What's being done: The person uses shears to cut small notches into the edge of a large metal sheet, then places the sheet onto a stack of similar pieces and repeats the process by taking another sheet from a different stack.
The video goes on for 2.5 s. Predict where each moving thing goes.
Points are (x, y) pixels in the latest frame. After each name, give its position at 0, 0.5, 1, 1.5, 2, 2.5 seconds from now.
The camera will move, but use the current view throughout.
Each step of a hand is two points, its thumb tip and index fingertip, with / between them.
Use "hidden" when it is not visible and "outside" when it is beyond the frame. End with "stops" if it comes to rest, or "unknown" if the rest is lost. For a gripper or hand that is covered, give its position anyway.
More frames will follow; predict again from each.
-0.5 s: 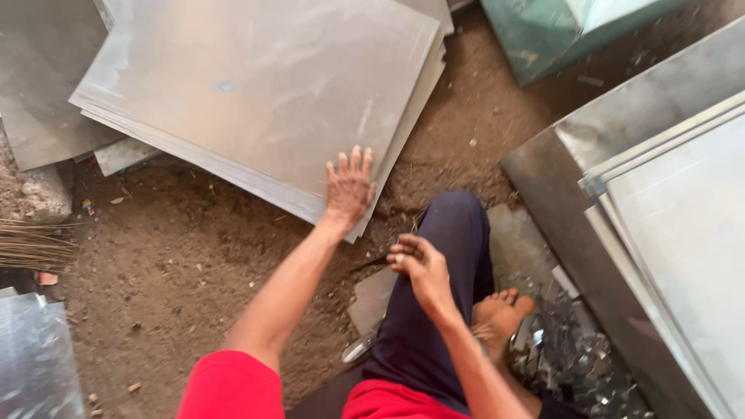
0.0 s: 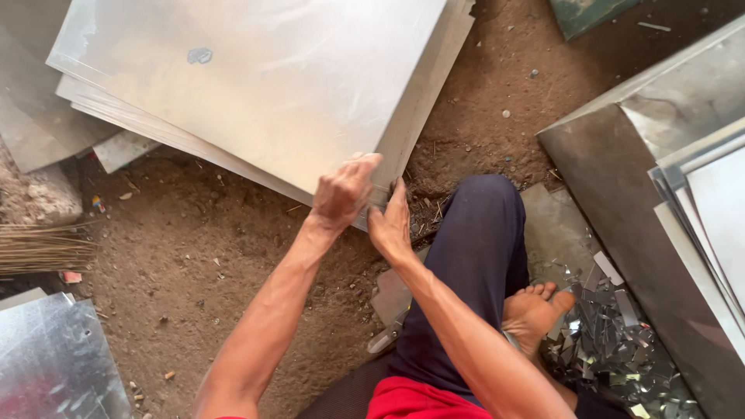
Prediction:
large metal sheet with a gray spot: (256, 49) (270, 44) (254, 42) (270, 13) (471, 171) outside
left hand: (367, 165)/(374, 152) (312, 162)/(306, 152) (322, 171)/(317, 167) (273, 146)/(289, 152) (337, 214)/(345, 205) outside/(633, 406)
right hand: (376, 210)/(402, 176) (352, 204)/(388, 179) (353, 186)/(387, 160) (355, 152)/(370, 146) (595, 393)/(604, 372) outside

